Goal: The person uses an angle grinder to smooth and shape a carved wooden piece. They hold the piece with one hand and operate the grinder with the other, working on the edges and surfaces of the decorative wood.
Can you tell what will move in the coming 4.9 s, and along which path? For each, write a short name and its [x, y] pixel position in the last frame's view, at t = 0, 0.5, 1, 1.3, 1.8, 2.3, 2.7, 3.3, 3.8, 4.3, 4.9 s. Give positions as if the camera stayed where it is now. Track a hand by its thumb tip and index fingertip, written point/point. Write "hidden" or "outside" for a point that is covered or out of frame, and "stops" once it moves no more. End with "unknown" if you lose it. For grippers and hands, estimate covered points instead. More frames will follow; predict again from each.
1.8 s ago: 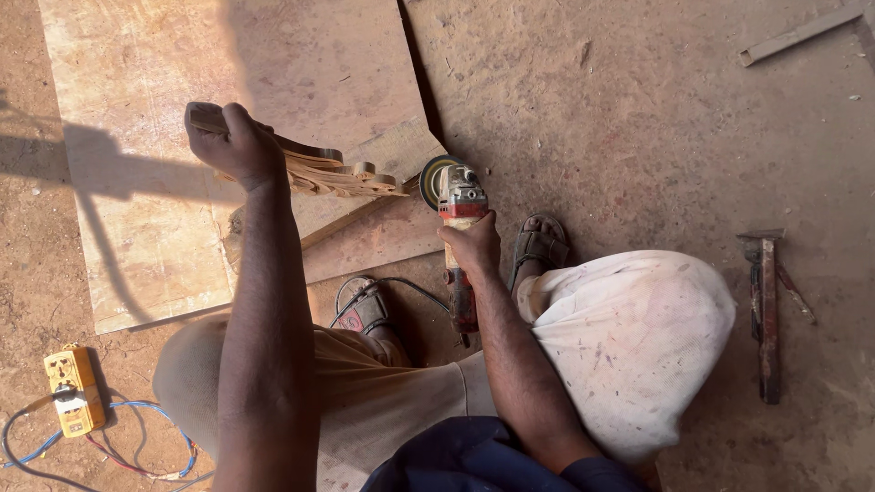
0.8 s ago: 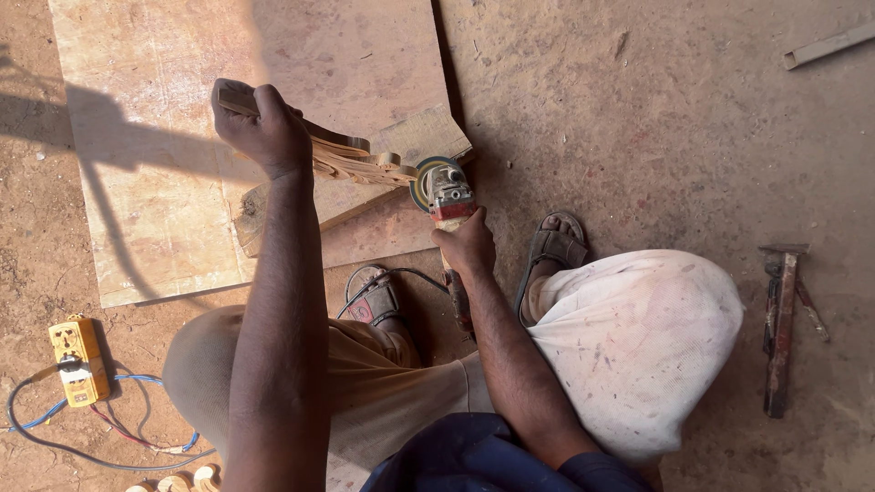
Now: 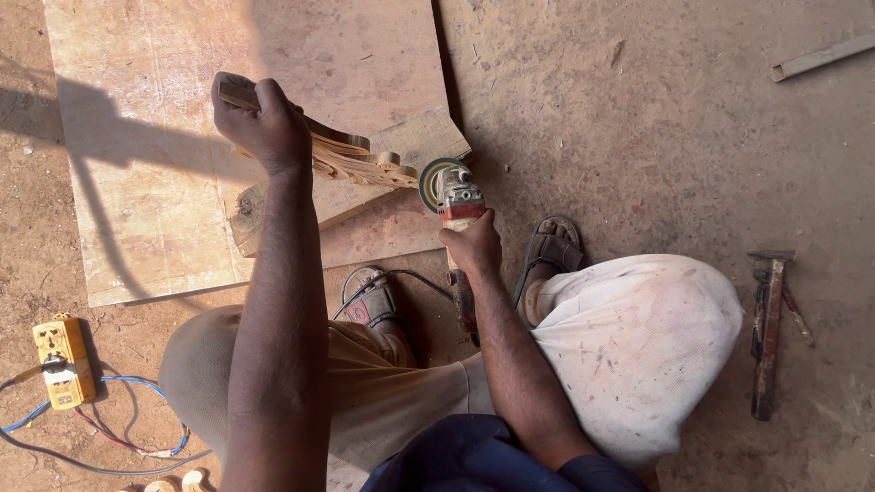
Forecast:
red angle grinder: [462, 227] [458, 227] [452, 226] [451, 225] [458, 222] [456, 223] [457, 223] [458, 223] [460, 227] [464, 233] [439, 230]
carved wooden leaf ornament: [328, 153] [328, 156] [287, 162] [272, 169] [275, 169] [296, 164] [308, 163] [288, 172] [282, 173] [286, 173] [277, 175]
left hand: [261, 88]/[257, 96] [260, 94]/[256, 101] [186, 117]/[183, 118] [158, 133]/[155, 133] [166, 137]/[165, 138] [210, 122]/[209, 127] [225, 121]/[227, 127] [184, 135]/[179, 138] [163, 138]/[164, 140] stops
right hand: [442, 236]/[479, 215] [439, 238]/[479, 212] [431, 234]/[466, 215] [431, 231]/[450, 216] [438, 233]/[473, 211] [442, 237]/[479, 207] [443, 239]/[480, 206] [444, 239]/[484, 205] [443, 232]/[461, 216] [450, 225]/[451, 225] [421, 239]/[439, 210]

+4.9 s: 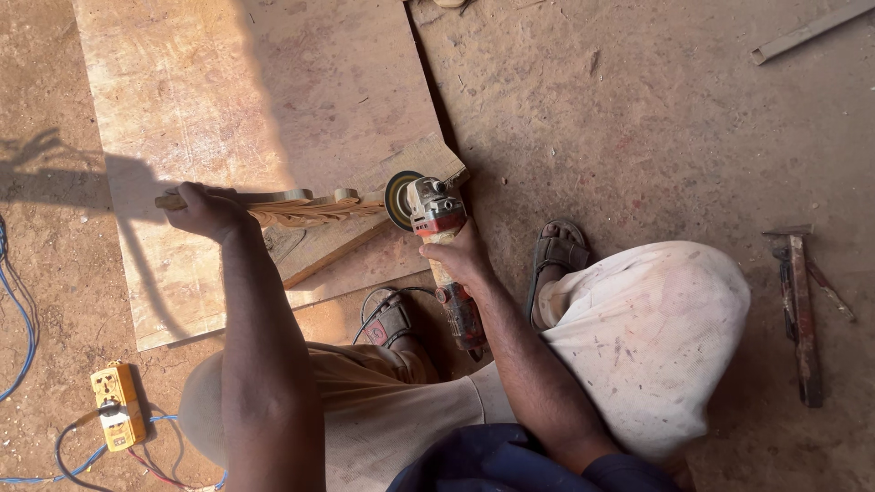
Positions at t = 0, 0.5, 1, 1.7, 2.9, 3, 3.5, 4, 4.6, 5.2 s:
red angle grinder: [442, 242] [446, 246] [437, 248] [449, 245] [465, 236] stops
carved wooden leaf ornament: [290, 208] [294, 213] [291, 212] [293, 214] [337, 186] [342, 183] [361, 173] [370, 170] stops
left hand: [189, 186]/[186, 189] [194, 193]/[191, 196] [200, 192]/[194, 191] [196, 190]/[189, 188] [360, 124]/[345, 143] [371, 126]/[355, 144] [405, 129]/[387, 144] [415, 120]/[398, 135] [426, 115]/[407, 130] [418, 118]/[402, 131]
right hand: [425, 252]/[441, 223] [428, 250]/[433, 238] [419, 256]/[425, 237] [428, 253]/[442, 233] [446, 249]/[478, 223] [445, 248]/[477, 222] [446, 249]/[478, 220] [448, 246]/[476, 221] stops

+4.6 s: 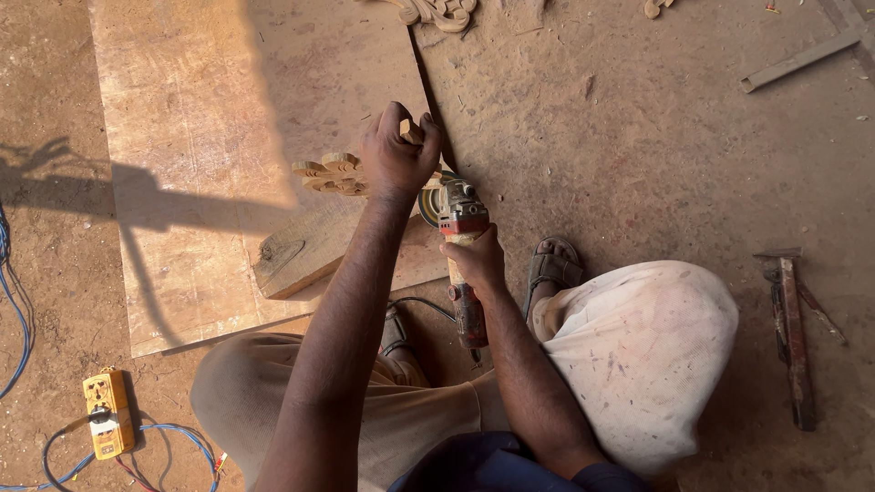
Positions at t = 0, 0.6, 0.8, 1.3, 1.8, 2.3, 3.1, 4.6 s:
carved wooden leaf ornament: [372, 171] [368, 170] [362, 170] [363, 163] [370, 144] [380, 141] [353, 152] [377, 150]
left hand: [425, 116]/[407, 129] [418, 119]/[402, 131] [406, 114]/[391, 129] [398, 113]/[385, 127] [378, 114]/[365, 116] [407, 112]/[390, 113] [354, 95]/[339, 102] [419, 97]/[405, 104]
right hand: [444, 247]/[470, 229] [448, 247]/[474, 228] [450, 248]/[461, 234] [443, 251]/[453, 235] [445, 249]/[470, 230] [441, 252]/[470, 229] [437, 251]/[444, 237] [450, 242]/[453, 235]

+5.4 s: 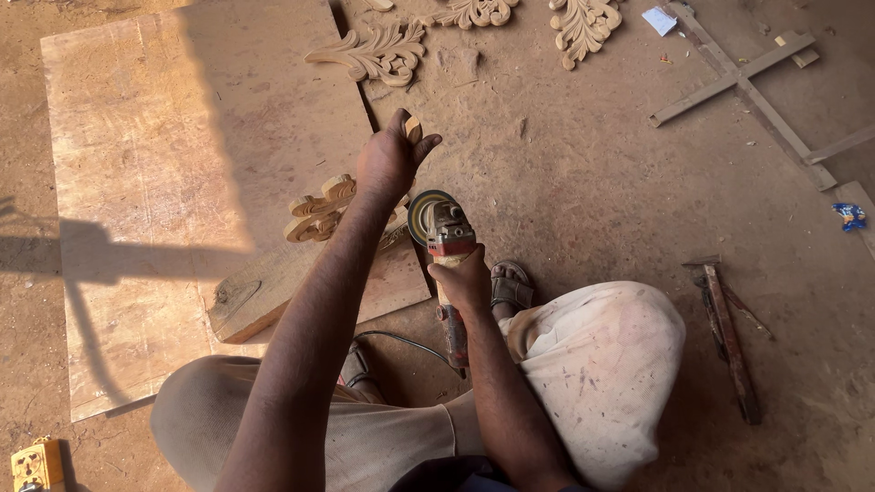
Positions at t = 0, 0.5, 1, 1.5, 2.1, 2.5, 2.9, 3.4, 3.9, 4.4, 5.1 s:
red angle grinder: [450, 260] [458, 260] [456, 262] [464, 263] [468, 261] [465, 264] [468, 267] [456, 278] [426, 282] [421, 280] [416, 284]
carved wooden leaf ornament: [350, 202] [382, 209] [382, 210] [381, 211] [393, 210] [380, 194] [375, 184] [383, 163] [388, 161] [393, 164] [347, 157]
left hand: [441, 141]/[406, 121] [484, 168]/[460, 150] [484, 171]/[461, 150] [483, 169]/[459, 150] [502, 188]/[481, 167] [488, 185]/[467, 163] [478, 187]/[449, 176] [367, 163]/[378, 145] [364, 184]/[373, 176] [373, 197]/[381, 188] [317, 169]/[321, 160]
right hand: [432, 268]/[461, 247] [441, 266]/[474, 249] [440, 269]/[468, 251] [447, 269]/[465, 254] [451, 266]/[476, 251] [449, 274]/[468, 253] [451, 272]/[459, 258] [440, 291]/[469, 261] [418, 304]/[442, 270] [413, 304]/[438, 268] [411, 308]/[439, 264]

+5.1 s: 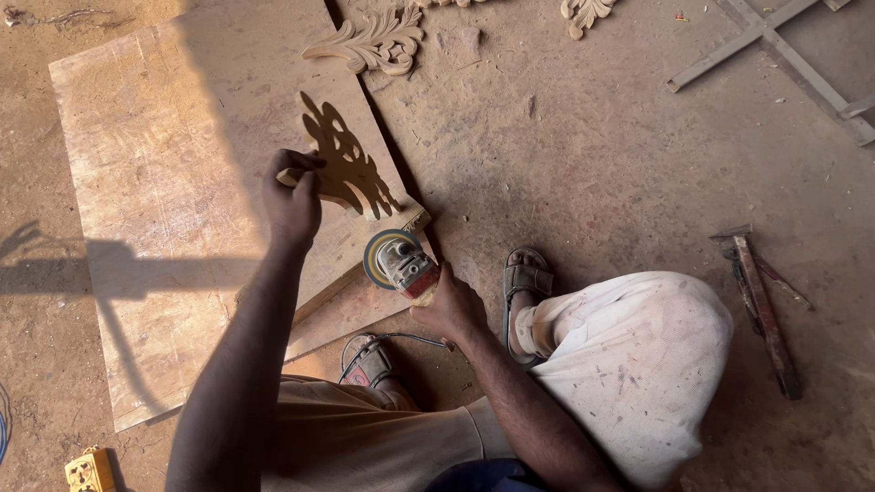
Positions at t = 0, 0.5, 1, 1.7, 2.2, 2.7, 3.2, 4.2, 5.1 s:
red angle grinder: [422, 286] [453, 269] [465, 262] [464, 265] [441, 267] [444, 266] [438, 265] [403, 280] [399, 279]
carved wooden leaf ornament: [340, 163] [314, 211] [301, 222] [256, 250] [283, 283] [273, 286] [276, 271] [273, 277] [272, 279]
left hand: [311, 178]/[314, 169] [256, 157]/[255, 172] [277, 180]/[229, 177] [133, 224]/[137, 240] [224, 294]/[175, 315] [308, 289]/[293, 275] [251, 283]/[243, 284] [256, 278]/[245, 280] [267, 278]/[260, 285]
right hand: [419, 312]/[446, 264] [434, 281]/[462, 251] [443, 268]/[450, 245] [441, 270]/[449, 248] [421, 271]/[440, 246] [422, 269]/[435, 247] [418, 269]/[439, 248] [385, 292]/[413, 270] [385, 297]/[417, 266]

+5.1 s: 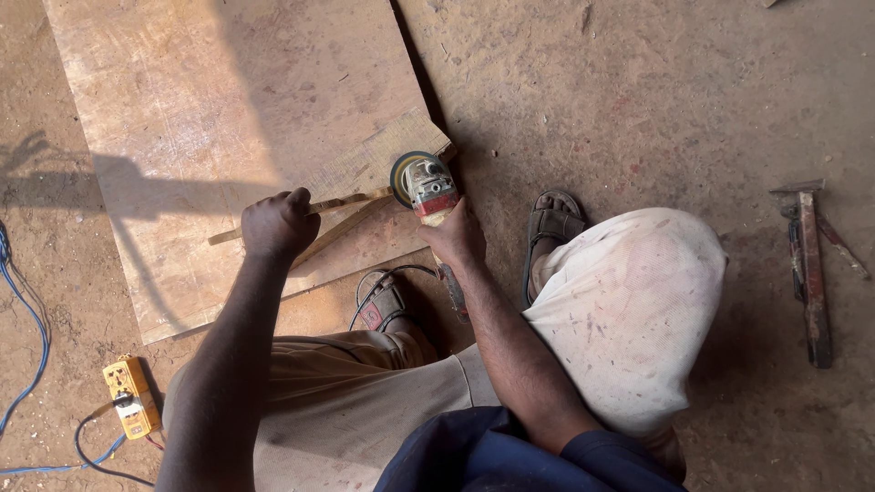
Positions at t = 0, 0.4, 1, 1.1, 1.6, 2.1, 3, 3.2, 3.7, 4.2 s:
left hand: [307, 209]/[301, 216] [295, 211]/[290, 217] [301, 209]/[294, 217] [300, 211]/[293, 217] [298, 214]/[291, 221] [298, 212]/[292, 221] [279, 223]/[269, 226] [280, 226]/[269, 231] [285, 226]/[281, 229] [289, 225]/[285, 228]

